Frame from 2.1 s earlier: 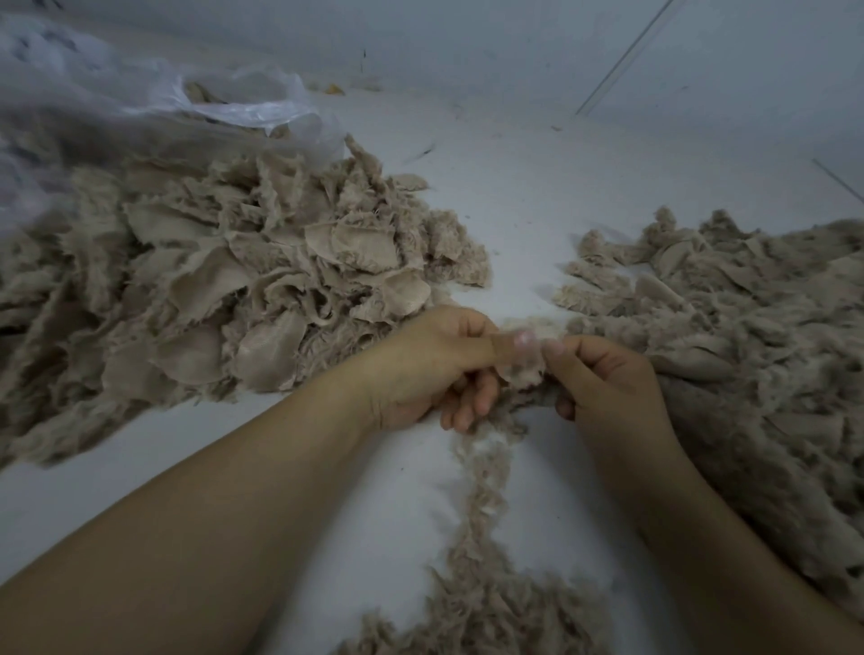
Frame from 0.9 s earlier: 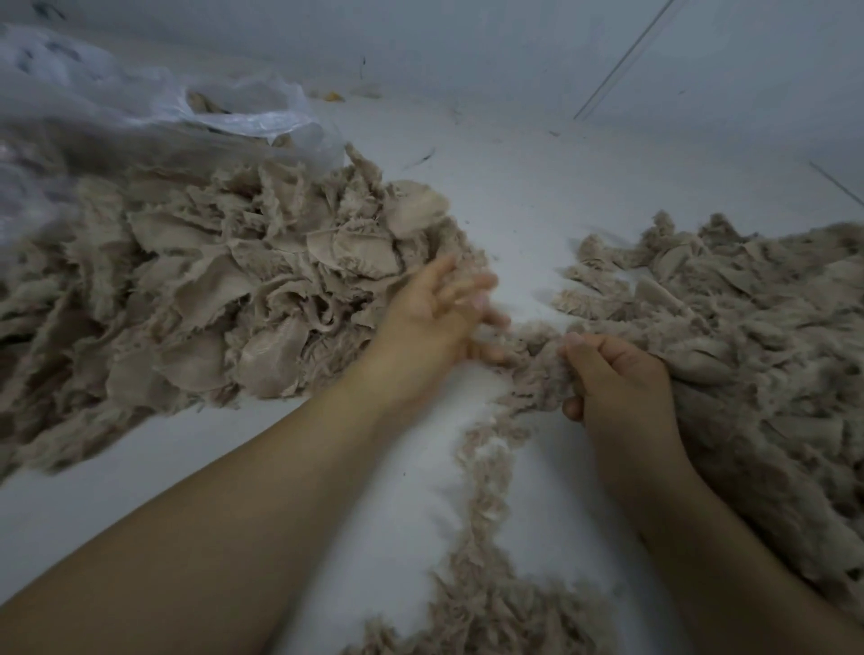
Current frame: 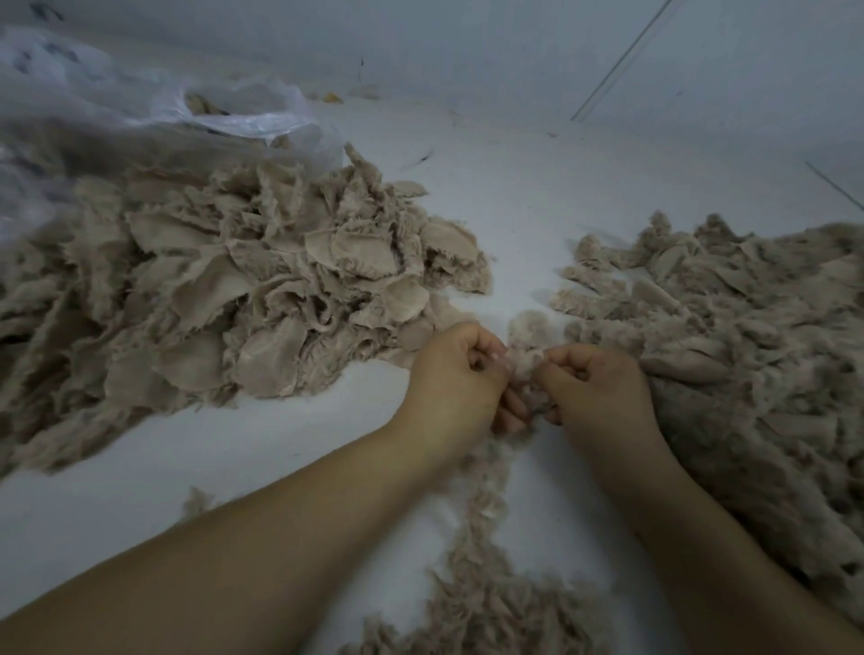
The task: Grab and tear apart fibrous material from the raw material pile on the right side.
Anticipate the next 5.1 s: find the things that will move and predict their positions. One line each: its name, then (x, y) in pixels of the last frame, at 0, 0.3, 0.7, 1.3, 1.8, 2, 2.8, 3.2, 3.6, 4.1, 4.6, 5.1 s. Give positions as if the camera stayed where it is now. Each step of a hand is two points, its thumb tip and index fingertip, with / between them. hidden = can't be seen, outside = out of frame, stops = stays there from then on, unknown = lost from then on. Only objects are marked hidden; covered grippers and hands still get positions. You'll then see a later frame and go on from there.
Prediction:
beige fibrous piece: (529, 354) (521, 358) (531, 371) (546, 377) (521, 368) (505, 333) (503, 347) (525, 355) (540, 348) (448, 255) stops
beige fibrous piece: hidden hidden hidden hidden hidden hidden hidden hidden hidden (544, 401) (532, 351) (513, 365)
left hand: (503, 359)/(506, 363) (526, 372)/(525, 375) (508, 361)/(524, 310) (496, 342)/(490, 319) (492, 334)/(495, 344) (475, 316)/(482, 336) (490, 330)/(494, 348) (520, 326)/(510, 350) (493, 316)/(496, 338) (501, 339)/(494, 307) (503, 347)/(504, 357) (506, 337)/(507, 339)
right hand: (537, 366)/(536, 385) (534, 355)/(530, 392) (531, 355)/(548, 396) (555, 346)/(553, 345) (538, 348)/(536, 366) (554, 359)/(562, 339) (522, 361)/(527, 373) (533, 343)/(536, 384) (550, 336)/(557, 387) (558, 324)/(535, 357) (513, 361)/(530, 365) (515, 367)/(546, 401)

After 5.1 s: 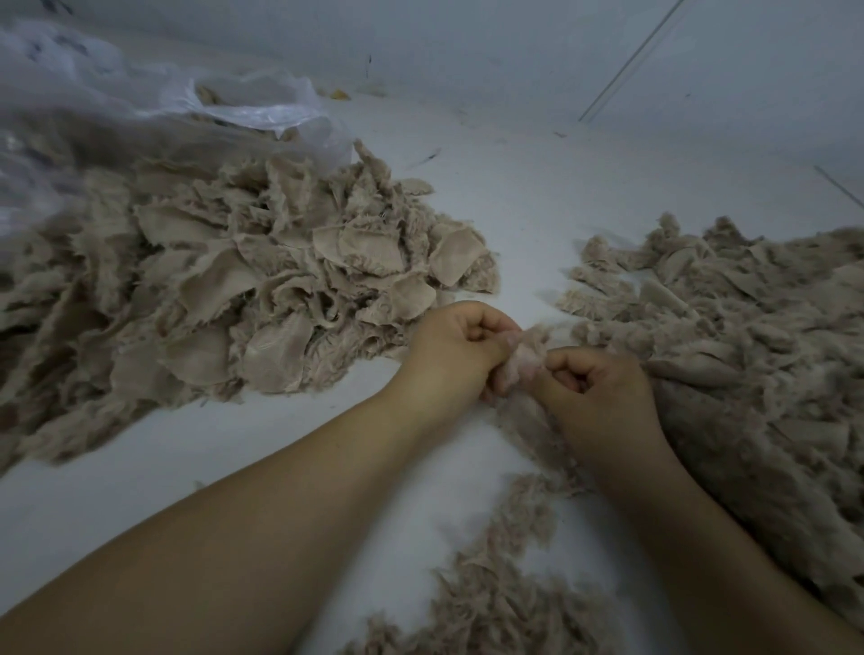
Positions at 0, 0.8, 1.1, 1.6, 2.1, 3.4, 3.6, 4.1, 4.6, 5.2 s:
beige fibrous piece: (520, 365) (539, 364) (539, 354) (480, 303) (527, 374) (433, 230) stops
beige fibrous piece: (529, 429) (529, 429) (529, 429) (529, 429) (529, 429) (541, 431) (516, 378) (537, 374) (521, 366) (514, 394)
left hand: (513, 337)/(514, 339) (479, 301)/(479, 325) (555, 377)/(507, 382) (482, 304)/(488, 326) (527, 398)/(499, 405) (532, 399)/(524, 391) (507, 354)/(501, 355) (512, 370)/(515, 361) (495, 354)/(503, 348) (511, 361)/(515, 359)
right hand: (521, 367)/(552, 402) (550, 345)/(546, 384) (555, 335)/(556, 384) (528, 359)/(526, 390) (533, 352)/(541, 398) (567, 327)/(538, 354) (511, 362)/(512, 374) (559, 338)/(552, 381) (547, 343)/(543, 358) (520, 364)/(521, 378)

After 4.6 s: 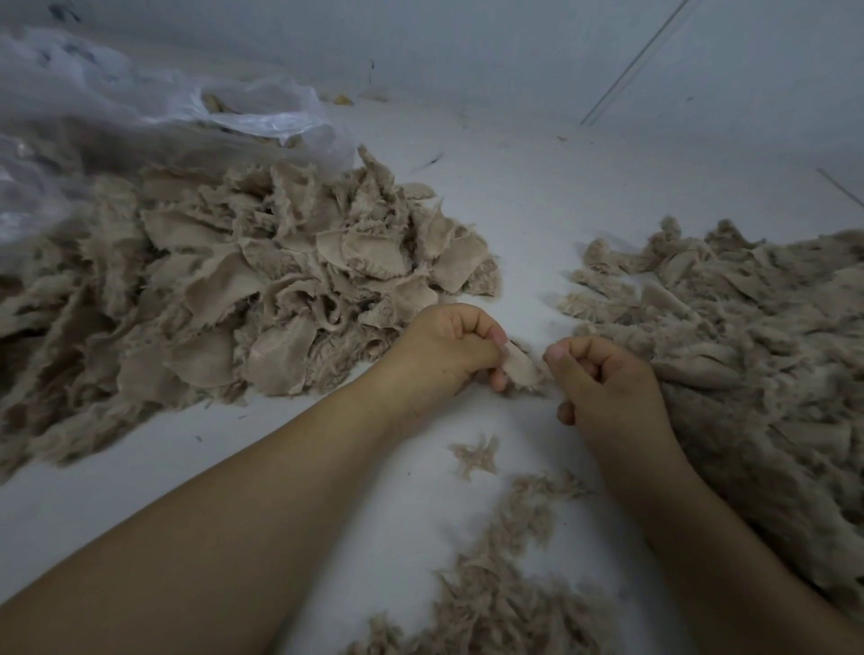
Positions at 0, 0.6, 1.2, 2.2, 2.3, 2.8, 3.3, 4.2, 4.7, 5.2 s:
beige fibrous piece: (522, 369) (515, 396) (539, 369) (543, 353) (545, 348) (553, 341) (435, 242) (430, 269) stops
left hand: (497, 357)/(504, 351) (512, 363)/(516, 361) (545, 353)/(519, 374) (529, 353)/(511, 353) (511, 354)/(513, 362) (537, 407)/(567, 418) (471, 294)/(458, 297) (507, 348)/(520, 329) (601, 348)/(619, 346) (601, 329)/(652, 306)
right hand: (548, 345)/(545, 361) (522, 367)/(522, 380) (558, 339)/(532, 365) (545, 348)/(559, 399) (562, 340)/(569, 390) (571, 333)/(579, 382) (562, 335)/(541, 362) (580, 349)/(569, 343) (680, 358)/(639, 351) (728, 360)/(646, 362)

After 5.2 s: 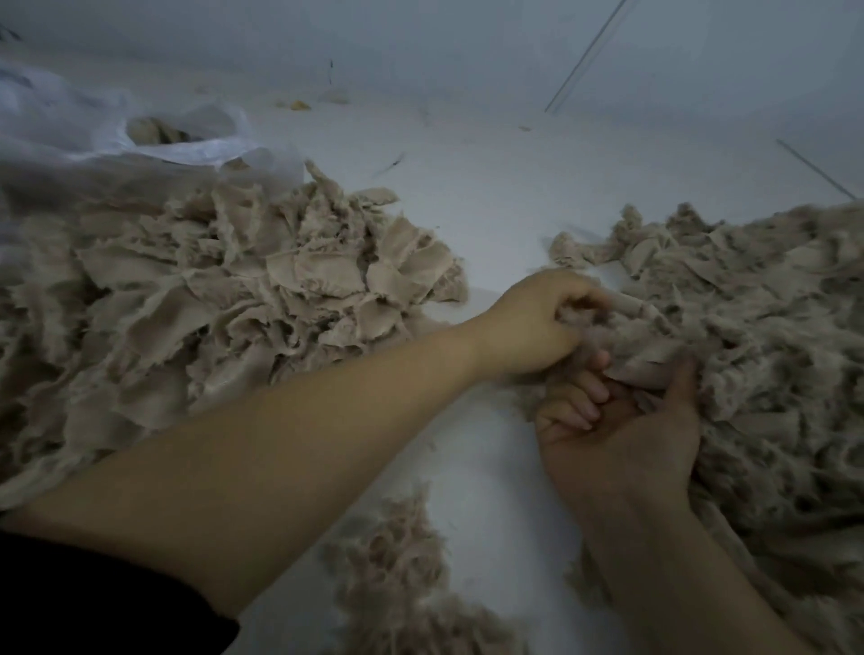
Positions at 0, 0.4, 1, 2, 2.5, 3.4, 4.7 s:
beige fibrous piece: hidden hidden hidden hidden (398, 454) (432, 404) (444, 396)
right hand: (686, 353)/(605, 362) (719, 358)/(649, 371) (599, 376)/(563, 408) (570, 357)/(543, 390) (482, 360)/(476, 378) (438, 376)/(430, 397) (445, 379)/(441, 398)

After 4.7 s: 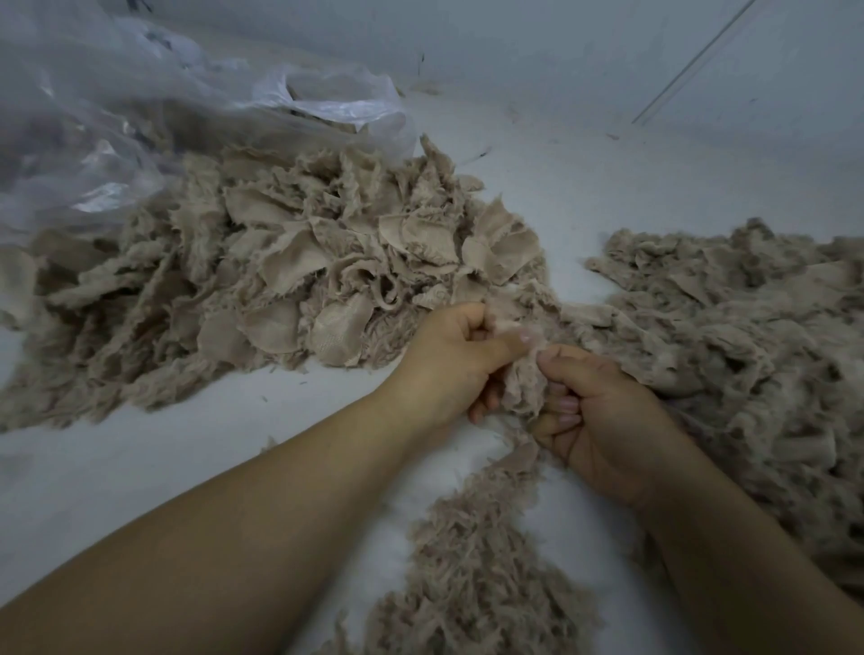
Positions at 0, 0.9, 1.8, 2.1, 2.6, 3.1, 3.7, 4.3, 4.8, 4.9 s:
beige fibrous piece: (524, 371) (529, 380) (536, 370) (537, 366) (535, 388) (526, 373) (396, 291) stops
beige fibrous piece: hidden hidden hidden hidden hidden hidden (529, 358) (517, 364) (541, 349) (544, 366)
left hand: (528, 328)/(511, 347) (521, 357)/(518, 374) (523, 344)/(509, 367) (515, 333)/(509, 363) (525, 353)/(503, 378) (520, 330)/(513, 366) (535, 366)/(514, 357) (515, 319)/(514, 331) (557, 356)/(552, 367) (546, 342)/(534, 362)
right hand: (530, 354)/(529, 368) (540, 347)/(551, 364) (540, 325)/(531, 354) (535, 347)/(520, 347) (533, 330)/(499, 357) (541, 338)/(519, 350) (566, 331)/(557, 359) (530, 348)/(518, 350) (550, 331)/(530, 353) (539, 346)/(519, 351)

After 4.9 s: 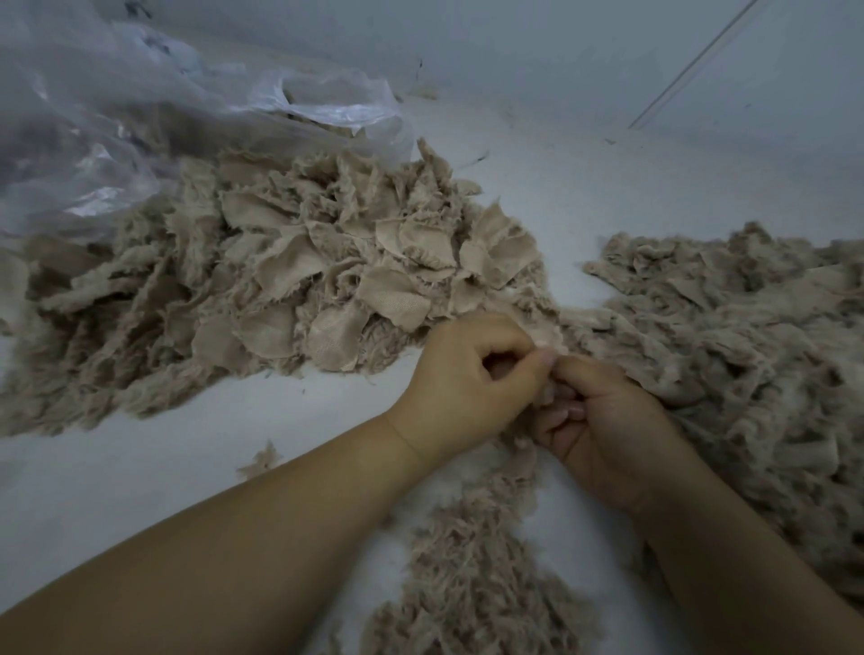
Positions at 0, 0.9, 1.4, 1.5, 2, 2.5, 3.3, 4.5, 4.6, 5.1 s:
beige fibrous piece: (543, 371) (522, 362) (516, 379) (523, 380) (510, 350) (397, 240) (374, 245) stops
beige fibrous piece: hidden hidden hidden hidden hidden hidden (506, 389) (530, 394) stops
left hand: (544, 347)/(532, 367) (507, 324)/(508, 350) (529, 324)/(508, 367) (528, 343)/(515, 369) (499, 315)/(487, 346) (466, 272)/(467, 294) (498, 335)/(499, 343) (532, 331)/(514, 358) (513, 329)/(501, 356) (505, 435)/(493, 435)
right hand: (537, 351)/(518, 355) (542, 333)/(532, 354) (532, 349)/(499, 360) (541, 339)/(511, 363) (525, 345)/(516, 367) (554, 342)/(549, 358) (534, 347)/(521, 368) (528, 356)/(527, 381) (525, 358)/(509, 377) (545, 352)/(552, 365)

